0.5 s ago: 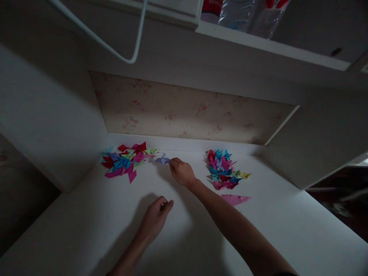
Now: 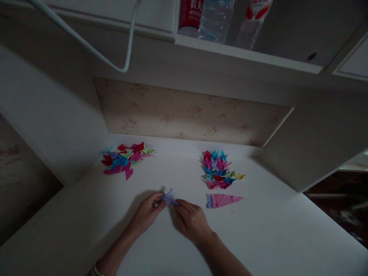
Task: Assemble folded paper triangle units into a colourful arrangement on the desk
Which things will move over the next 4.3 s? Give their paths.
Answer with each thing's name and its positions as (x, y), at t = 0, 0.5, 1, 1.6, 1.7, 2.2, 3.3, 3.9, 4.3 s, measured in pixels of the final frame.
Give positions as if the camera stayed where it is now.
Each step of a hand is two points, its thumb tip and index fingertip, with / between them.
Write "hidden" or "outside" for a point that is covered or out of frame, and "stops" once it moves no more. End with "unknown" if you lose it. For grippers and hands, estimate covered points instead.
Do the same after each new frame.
lavender folded paper piece: (168, 198) (170, 197) (170, 200) (173, 202) (173, 203) (177, 210) hidden (230, 156) (230, 156)
left hand: (166, 200)/(166, 195) (167, 201)/(167, 203) (166, 206)/(169, 206) (172, 207)/(174, 209) (172, 206)/(174, 209) (173, 212)/(173, 214) unknown
right hand: (179, 212)/(173, 208) (180, 213)/(171, 207) (178, 203)/(175, 205) (179, 202)/(179, 210) (179, 202)/(179, 209) (183, 203)/(183, 211) unknown

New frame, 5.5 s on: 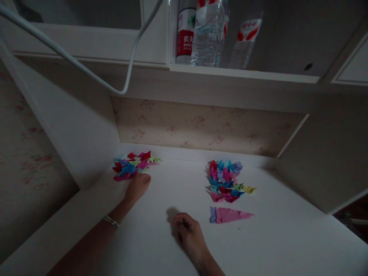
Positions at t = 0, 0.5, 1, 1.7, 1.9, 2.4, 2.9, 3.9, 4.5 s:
blue folded paper piece: (129, 168) hidden hidden (179, 210) (181, 213) (183, 213) (180, 210) stops
right hand: (176, 222)/(173, 224) (175, 224)/(173, 225) (178, 218)/(178, 214) (185, 209)/(180, 207) (187, 207)/(181, 214) (189, 205)/(186, 221) (189, 206)/(183, 211) (193, 205)/(188, 210) (192, 204)/(187, 210)

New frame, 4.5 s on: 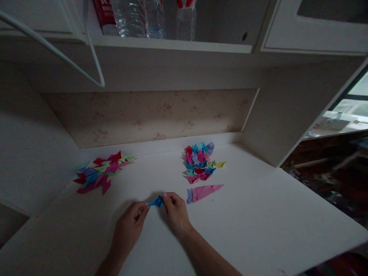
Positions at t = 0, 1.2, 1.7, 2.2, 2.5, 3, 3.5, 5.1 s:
blue folded paper piece: (157, 202) (221, 171) (224, 170) (221, 170) stops
red folded paper piece: (116, 157) (116, 157) (116, 157) (116, 157) (116, 157) (116, 157) (116, 157) (149, 194)
left hand: (148, 207)/(147, 208) (211, 171)/(211, 174) (218, 168)/(215, 167) (214, 178)/(212, 180) (170, 191)/(168, 196) (138, 204)/(128, 214) (135, 208)/(126, 216) (132, 199)/(138, 201)
right hand: (164, 194)/(161, 201) (158, 206)/(156, 208) unknown

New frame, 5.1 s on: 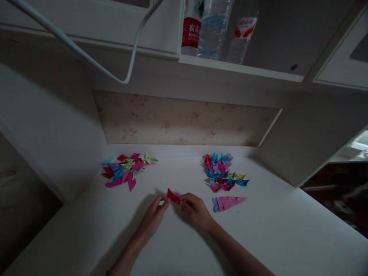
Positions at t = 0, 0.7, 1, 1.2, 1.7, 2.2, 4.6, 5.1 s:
red folded paper piece: (174, 197) (176, 208) (177, 209) (178, 208) (179, 209) (178, 208) (258, 176) (255, 176)
left hand: (168, 199)/(169, 202) (174, 206)/(176, 206) (174, 206)/(172, 208) (174, 206)/(173, 208) (172, 205)/(172, 212) (173, 204)/(172, 210) (171, 203)/(172, 206) (168, 201)/(170, 208)
right hand: (182, 202)/(177, 200) (188, 206)/(186, 204) (189, 204)/(187, 205) (190, 203)/(187, 204) (189, 204)/(187, 205) (189, 203)/(186, 205) (264, 174)/(262, 178) (262, 174)/(259, 176)

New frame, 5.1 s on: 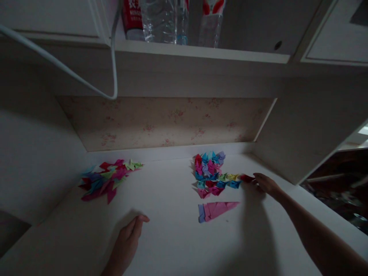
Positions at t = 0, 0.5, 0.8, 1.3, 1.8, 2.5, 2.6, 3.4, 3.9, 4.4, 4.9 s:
light green folded paper piece: (131, 165) (131, 165) (131, 165) (131, 165) (132, 165) (152, 211) (160, 216) (164, 229) stops
left hand: (142, 218)/(148, 223) (142, 219)/(148, 226) (142, 218)/(147, 225) (118, 184)/(120, 183) (131, 172)/(134, 171) (146, 215)/(144, 224) (153, 219)/(147, 228) (158, 223)/(159, 214) (162, 225)/(162, 223) (162, 226)/(162, 219) (161, 223)/(164, 224)

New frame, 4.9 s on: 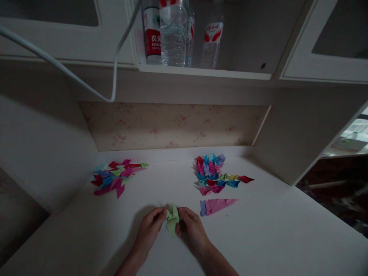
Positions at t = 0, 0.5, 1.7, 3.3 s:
light green folded paper piece: (172, 219) (169, 218) (192, 211) hidden
left hand: (168, 211)/(170, 213) (167, 209)/(167, 210) (187, 206)/(187, 210) unknown
right hand: (180, 209)/(175, 216) (178, 211)/(173, 209) (197, 204)/(190, 204) (191, 208)/(188, 214)

